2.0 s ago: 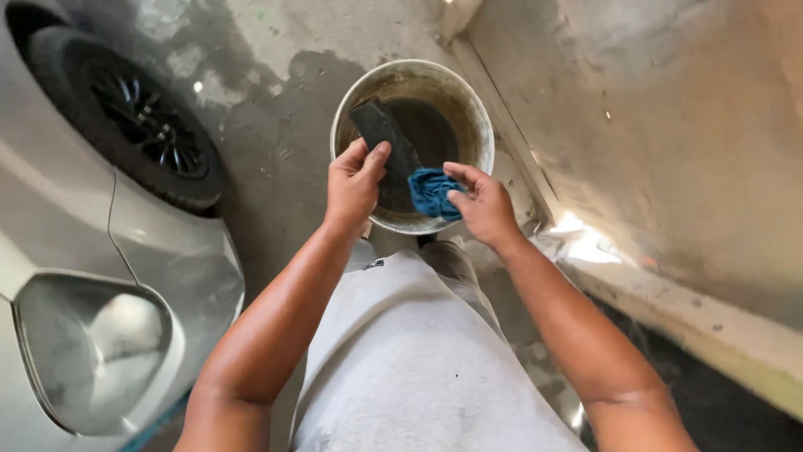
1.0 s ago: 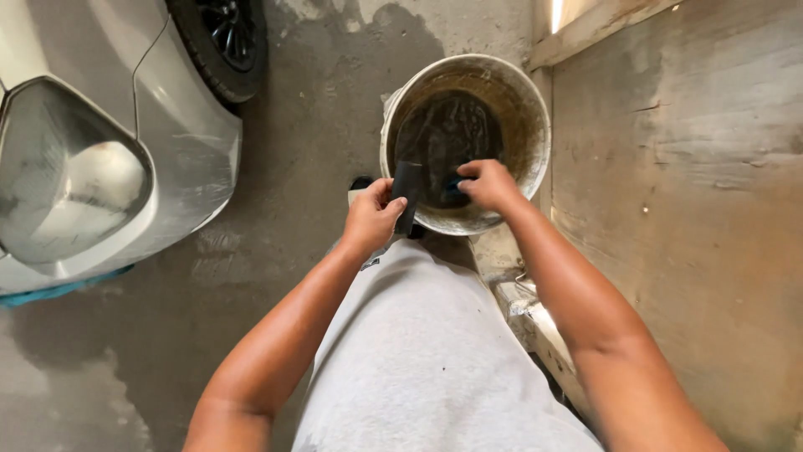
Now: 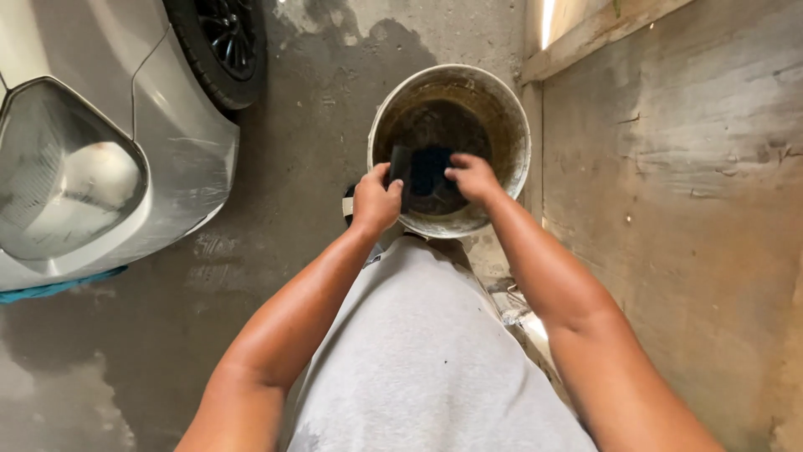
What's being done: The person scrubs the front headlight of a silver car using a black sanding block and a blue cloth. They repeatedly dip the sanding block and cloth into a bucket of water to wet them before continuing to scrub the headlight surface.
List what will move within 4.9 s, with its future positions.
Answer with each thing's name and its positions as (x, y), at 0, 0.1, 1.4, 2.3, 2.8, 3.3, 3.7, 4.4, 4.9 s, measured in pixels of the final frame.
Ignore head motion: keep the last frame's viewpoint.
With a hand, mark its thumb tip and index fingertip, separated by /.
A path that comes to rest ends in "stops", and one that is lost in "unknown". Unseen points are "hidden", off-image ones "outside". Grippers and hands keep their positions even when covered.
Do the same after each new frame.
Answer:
black sanding block: (400, 176) (403, 180) (469, 188) (231, 176) (69, 214) (61, 236) (118, 230) (114, 231) (100, 214)
blue cloth: (432, 168) (435, 170) (472, 150) (148, 164) outside outside outside outside outside
left hand: (399, 179)/(394, 166) (401, 184)/(396, 168) (460, 175)/(461, 157) (218, 188)/(209, 171) (53, 224)/(42, 213) (34, 243)/(35, 244) (85, 237)/(84, 240) (87, 239)/(88, 251) (80, 218)/(75, 240)
right hand: (452, 162)/(457, 149) (445, 173)/(448, 160) (461, 135)/(473, 137) (120, 162)/(140, 154) outside (23, 174)/outside (9, 219)/outside (15, 190)/(14, 208) outside

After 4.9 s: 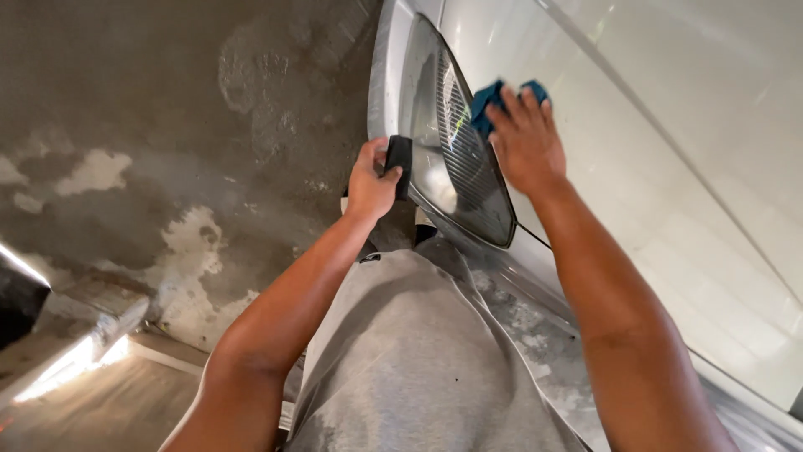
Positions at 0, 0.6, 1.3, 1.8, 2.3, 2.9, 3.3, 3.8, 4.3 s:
black sanding block: (398, 164) (436, 178) (423, 189) (428, 202) (425, 202) (406, 129) (386, 163) (339, 168) (339, 168)
blue cloth: (506, 107) (506, 86) (471, 97) (468, 98) (469, 93) (469, 94) (470, 94) (468, 95) (383, 190)
left hand: (399, 169)/(385, 142) (449, 202)/(442, 181) (453, 188)/(420, 181) (455, 198)/(424, 196) (452, 192)/(423, 194) (428, 134)/(404, 134) (454, 166)/(433, 149) (429, 207)/(420, 202) (365, 240)/(359, 232)
right hand: (491, 143)/(486, 113) (493, 115)/(488, 85) (461, 130)/(451, 107) (460, 130)/(451, 107) (459, 126)/(450, 102) (461, 130)/(452, 108) (461, 127)/(452, 103) (459, 131)/(451, 108) (392, 193)/(382, 180)

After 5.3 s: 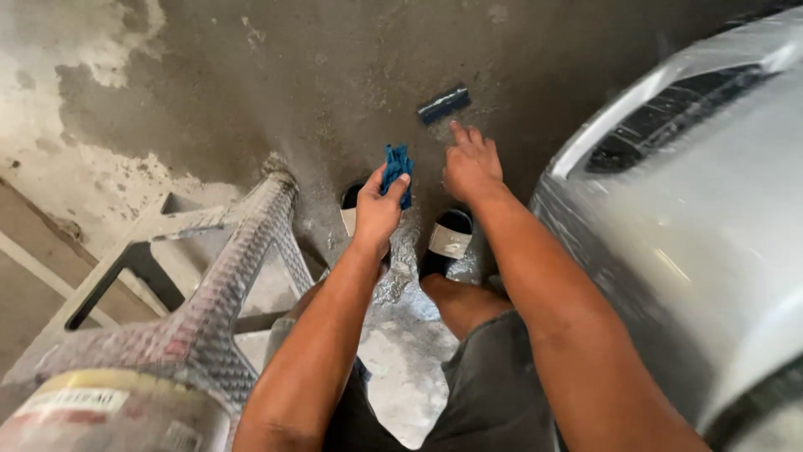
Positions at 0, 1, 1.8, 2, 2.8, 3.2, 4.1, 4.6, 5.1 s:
black sanding block: (443, 104) (435, 136) outside outside outside outside outside outside outside
blue cloth: (398, 173) (385, 148) outside outside outside outside outside outside outside
left hand: (405, 177)/(402, 162) (395, 158)/(390, 144) outside outside outside outside outside outside outside
right hand: (447, 173)/(450, 153) (435, 140)/(439, 134) outside outside outside outside outside outside outside

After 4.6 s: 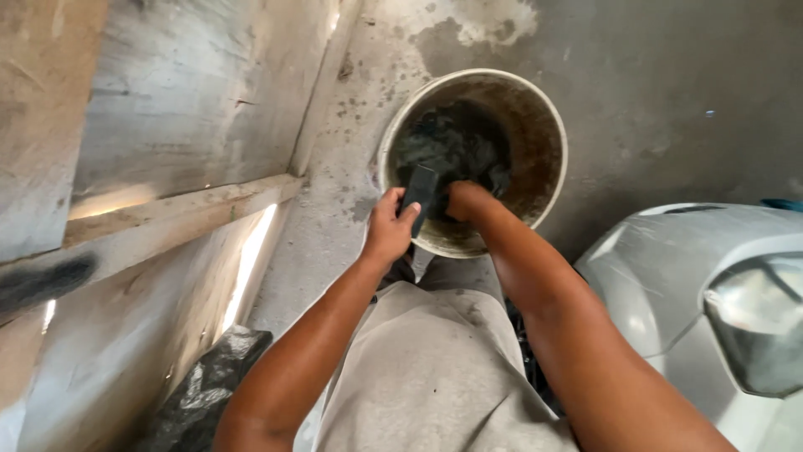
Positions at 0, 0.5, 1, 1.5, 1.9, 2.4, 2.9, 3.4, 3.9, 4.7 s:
black sanding block: (418, 198) (450, 189) (437, 186) (442, 190) hidden hidden hidden (444, 157) (479, 168) (457, 188)
blue cloth: (474, 193) (481, 218) (481, 175) (483, 200) (474, 203) (525, 140) (511, 168) (495, 199) (503, 142) (481, 159)
left hand: (418, 205)/(413, 195) (460, 185)/(463, 171) (432, 199)/(429, 180) (419, 204)/(430, 169) (458, 201)/(476, 165) (432, 180)/(433, 180) (429, 182)/(421, 174) (441, 170)/(431, 158) (486, 174)/(493, 163) (468, 185)/(472, 184)
right hand: (449, 212)/(449, 198) (500, 212)/(499, 193) (508, 154)/(511, 147) (492, 203)/(486, 190) (481, 182)/(483, 172) (525, 182)/(515, 165) (469, 199)/(467, 183) (504, 233)/(495, 210) (517, 130)/(497, 138) (459, 161)/(475, 160)

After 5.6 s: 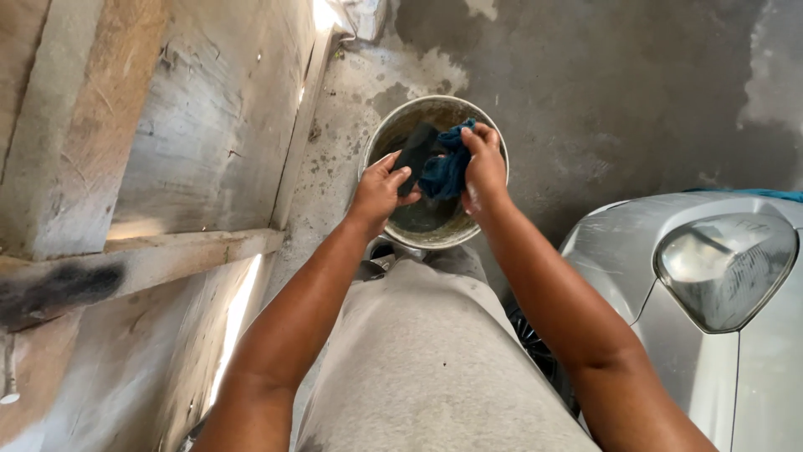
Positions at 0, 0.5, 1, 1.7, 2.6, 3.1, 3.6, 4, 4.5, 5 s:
black sanding block: (415, 156) (434, 176) (442, 203) (626, 250) (668, 274) (655, 264) (684, 269) (693, 262) (718, 242) (683, 184)
blue cloth: (448, 161) (461, 149) (461, 174) (669, 265) (679, 290) (728, 246) (765, 282) (730, 297) (737, 275) (719, 217)
left hand: (408, 168)/(413, 152) (431, 189)/(442, 172) (443, 207)/(456, 197) (621, 259)/(630, 247) (666, 282)/(661, 267) (653, 271)/(653, 260) (679, 277)/(684, 260) (687, 271)/(692, 254) (709, 250)/(719, 239) (678, 191)/(683, 179)
right hand: (468, 127)/(461, 124) (448, 109)/(452, 126) (453, 157)/(463, 156) (674, 258)/(684, 247) (677, 309)/(673, 305) (696, 270)/(700, 252) (758, 309)/(765, 279) (714, 332)/(715, 311) (718, 289)/(726, 270) (709, 224)/(712, 220)

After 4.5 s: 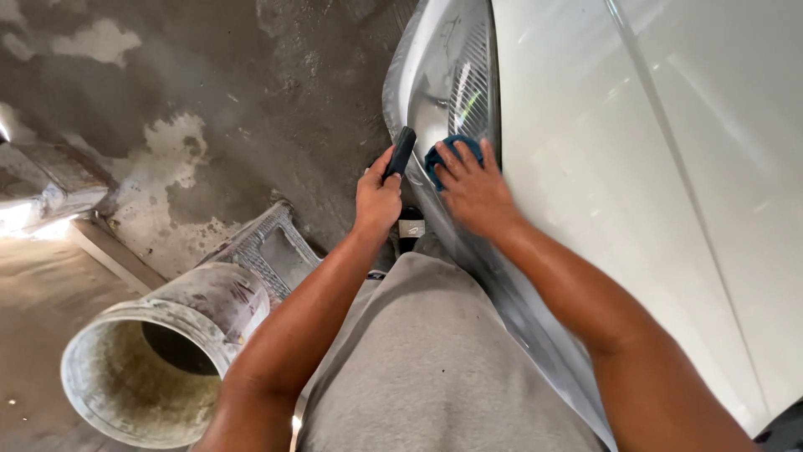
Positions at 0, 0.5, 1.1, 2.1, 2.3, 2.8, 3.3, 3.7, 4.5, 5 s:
black sanding block: (399, 154) (327, 124) (420, 71) (466, 113) (475, 105) (481, 118) (480, 124) (473, 74) (481, 109) (472, 119)
blue cloth: (452, 158) (422, 63) (550, 13) (527, 26) (526, 28) (528, 30) (527, 28) (522, 33) stops
left hand: (398, 175)/(399, 147) (327, 141)/(324, 116) (411, 95)/(416, 63) (483, 133)/(470, 101) (501, 139)/(473, 98) (509, 163)/(483, 118) (507, 172)/(483, 127) (505, 108)/(476, 69) (501, 156)/(480, 111) (493, 163)/(468, 120)
right hand: (446, 194)/(439, 163) (417, 88)/(424, 70) (526, 52)/(539, 22) (519, 56)/(524, 30) (519, 56)/(522, 29) (519, 58)/(524, 30) (520, 56)/(522, 33) stops

